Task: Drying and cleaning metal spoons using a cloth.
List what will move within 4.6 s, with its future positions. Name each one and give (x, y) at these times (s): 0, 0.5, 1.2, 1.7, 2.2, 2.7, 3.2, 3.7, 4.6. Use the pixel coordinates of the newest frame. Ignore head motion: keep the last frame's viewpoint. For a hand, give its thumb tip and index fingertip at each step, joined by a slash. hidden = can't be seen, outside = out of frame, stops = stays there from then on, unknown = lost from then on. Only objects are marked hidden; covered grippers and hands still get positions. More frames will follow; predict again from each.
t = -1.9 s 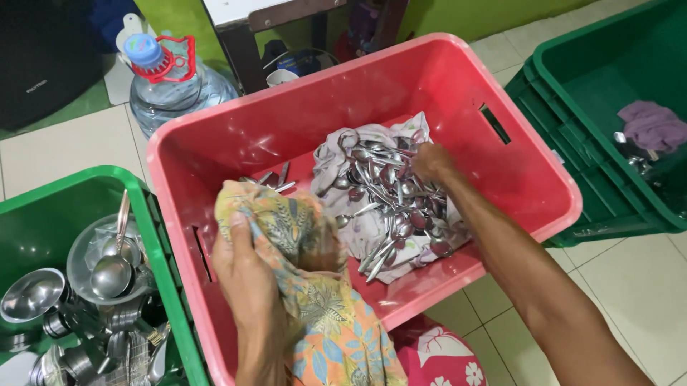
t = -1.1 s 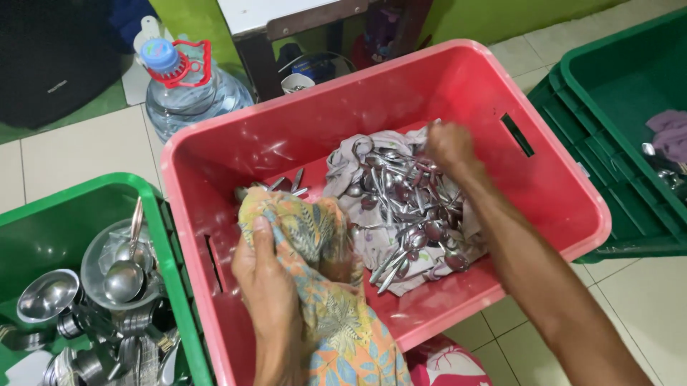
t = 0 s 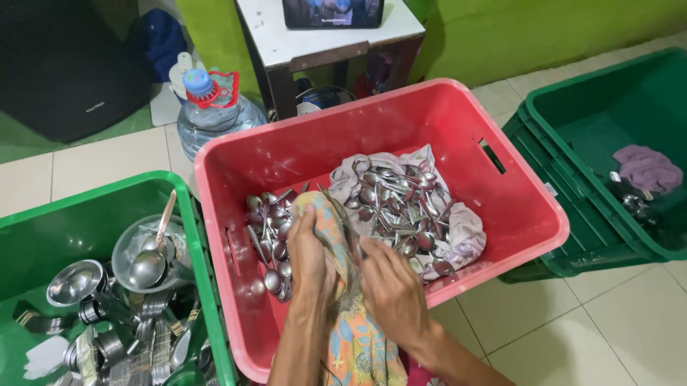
orange floral cloth: (343, 289) (348, 281) (353, 267) (343, 272) (363, 304) (360, 296) (362, 287) (359, 296) (353, 286)
large metal spoon: (343, 223) (357, 238) (373, 224) (366, 245) (357, 188) (362, 241) (412, 189) (352, 200) (369, 205)
left hand: (308, 210)/(323, 206) (305, 198)/(325, 197) (326, 203)/(338, 207) (288, 201)/(311, 193) (350, 216)/(361, 209) (348, 213)/(368, 220) (333, 214)/(356, 226) (339, 222)/(356, 222) (320, 211)/(339, 208)
right hand: (367, 273)/(364, 267) (389, 293)/(390, 303) (390, 241)/(394, 249) (377, 261)/(387, 269) (364, 254)/(370, 268) (380, 262)/(375, 254) (457, 189)/(440, 179) (362, 253)/(359, 223) (406, 246)/(397, 223)

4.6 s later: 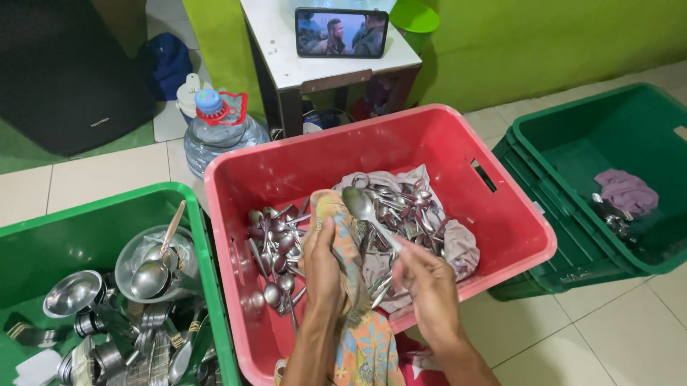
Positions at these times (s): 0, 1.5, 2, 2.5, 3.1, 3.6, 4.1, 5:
orange floral cloth: (354, 295) (370, 319) (366, 323) (358, 330) (367, 321) (369, 296) (360, 300) (325, 286)
large metal spoon: (370, 218) (402, 212) (405, 192) (367, 189) (393, 191) (378, 213) (370, 249) (298, 195)
left hand: (324, 222)/(342, 220) (397, 238)/(403, 263) (387, 240)/(396, 262) (352, 223)/(368, 243) (375, 230)/(386, 249) (347, 222)/(365, 228) (331, 220)/(347, 222) (256, 239)/(274, 227)
right hand: (405, 257)/(397, 235) (408, 191)/(410, 208) (421, 187)/(385, 186) (374, 269)/(368, 245) (386, 215)/(370, 214) (399, 227)/(389, 223) (404, 284)/(386, 253) (411, 182)/(407, 187)

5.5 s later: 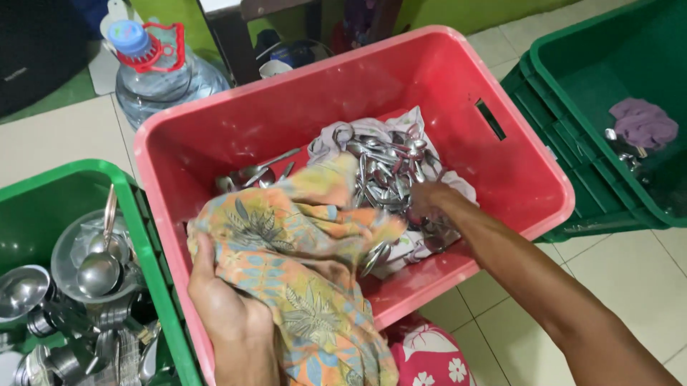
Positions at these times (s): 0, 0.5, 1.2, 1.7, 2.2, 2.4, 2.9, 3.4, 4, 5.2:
orange floral cloth: (301, 268) (306, 291) (308, 292) (352, 283) (345, 288) (340, 289) (342, 311) (336, 282) (322, 294) (337, 268)
large metal spoon: hidden hidden hidden (386, 175) (303, 183) (289, 169) (369, 202) (340, 189) (307, 198) (319, 197)
left hand: (201, 239)/(224, 218) (238, 233)/(252, 220) (250, 229)/(267, 214) (323, 194)/(339, 184) (307, 200)/(324, 202) (297, 198)/(308, 190) (350, 236)/(346, 243) (304, 200)/(331, 203) (272, 199)/(292, 189) (270, 197)/(298, 200)
right hand: (419, 214)/(425, 217) (424, 216)/(425, 215) (447, 186)/(452, 182) (399, 198)/(398, 207) (365, 193)/(358, 197) (346, 220)/(322, 235) (379, 192)/(350, 194) (362, 229)/(359, 209) (321, 270)/(315, 241) (375, 227)/(365, 220)

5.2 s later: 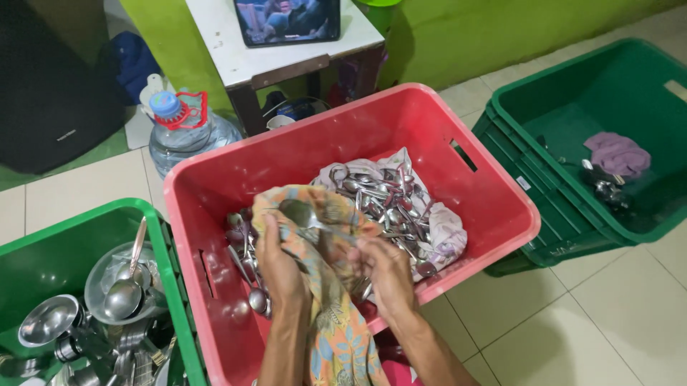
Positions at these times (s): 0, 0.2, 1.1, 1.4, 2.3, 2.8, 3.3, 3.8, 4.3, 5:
orange floral cloth: (327, 279) (331, 290) (337, 296) (334, 301) (342, 319) (324, 314) (337, 302) (337, 306) (333, 318) (329, 308)
large metal spoon: (313, 221) (310, 218) (309, 194) (319, 199) (373, 226) (402, 206) (330, 210) (327, 187) (340, 196) (347, 190)
left hand: (270, 218)/(294, 221) (290, 226)/(311, 228) (302, 223)/(315, 212) (311, 225)/(315, 208) (356, 249)/(358, 267) (296, 249)/(311, 251) (312, 228)/(331, 240) (310, 223)/(326, 239) (314, 224)/(334, 233) (288, 236)/(314, 237)
right hand: (363, 246)/(354, 240) (334, 263)/(332, 271) (377, 231)/(351, 254) (346, 243)/(325, 248) (380, 209)/(375, 224) (427, 192)/(419, 193) (344, 231)/(343, 242) (355, 225)/(344, 235) (379, 207)/(357, 223) (385, 224)/(381, 210)

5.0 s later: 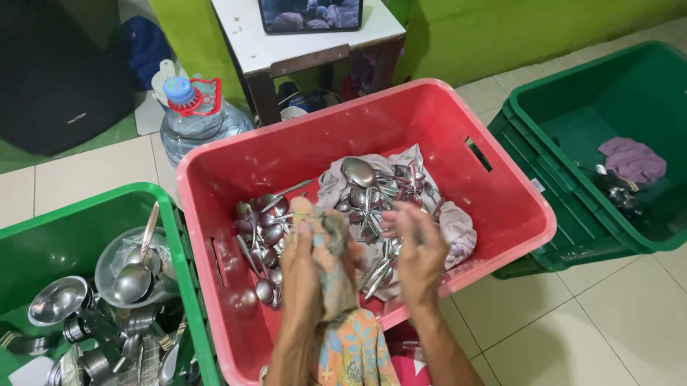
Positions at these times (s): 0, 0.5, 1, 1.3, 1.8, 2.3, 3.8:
orange floral cloth: (340, 300) (320, 291) (352, 312) (354, 320) (356, 339) (328, 286) (317, 295)
large metal spoon: (362, 182) (323, 229) (339, 197) (358, 204) hidden hidden (239, 219)
left hand: (301, 227)/(326, 228) (245, 222)/(272, 215) (339, 218)/(360, 243) (355, 224)/(369, 215) (393, 277)/(378, 297) (285, 247)/(302, 240) (265, 238)/(292, 217)
right hand: (400, 218)/(396, 204) (347, 260)/(342, 241) (363, 230)/(360, 234) (402, 212)/(384, 220) (387, 183)/(386, 180) (382, 173)/(386, 180) (418, 218)/(416, 211)

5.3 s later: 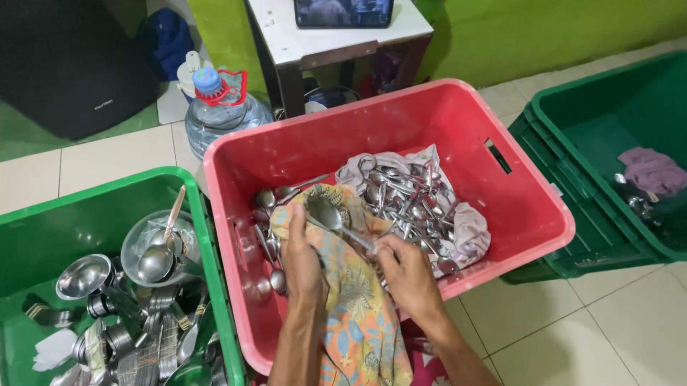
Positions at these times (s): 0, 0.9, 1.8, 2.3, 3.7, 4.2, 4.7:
orange floral cloth: (343, 289) (331, 283) (341, 276) (357, 280) (361, 292) (373, 309) (371, 310)
large metal spoon: (339, 225) (330, 212) (349, 229) (357, 211) (373, 204) (404, 218) (398, 211)
left hand: (294, 211)/(318, 204) (272, 223)/(289, 210) (308, 226)/(326, 212) (327, 218)/(350, 211) (360, 229)/(355, 258) (388, 251)/(376, 281) (382, 251)/(379, 274)
right hand: (382, 250)/(370, 255) (364, 263)/(351, 229) (367, 262)/(355, 229) (376, 244)/(370, 234) (410, 224)/(395, 214) (416, 204)/(415, 223) (390, 224)/(378, 235)

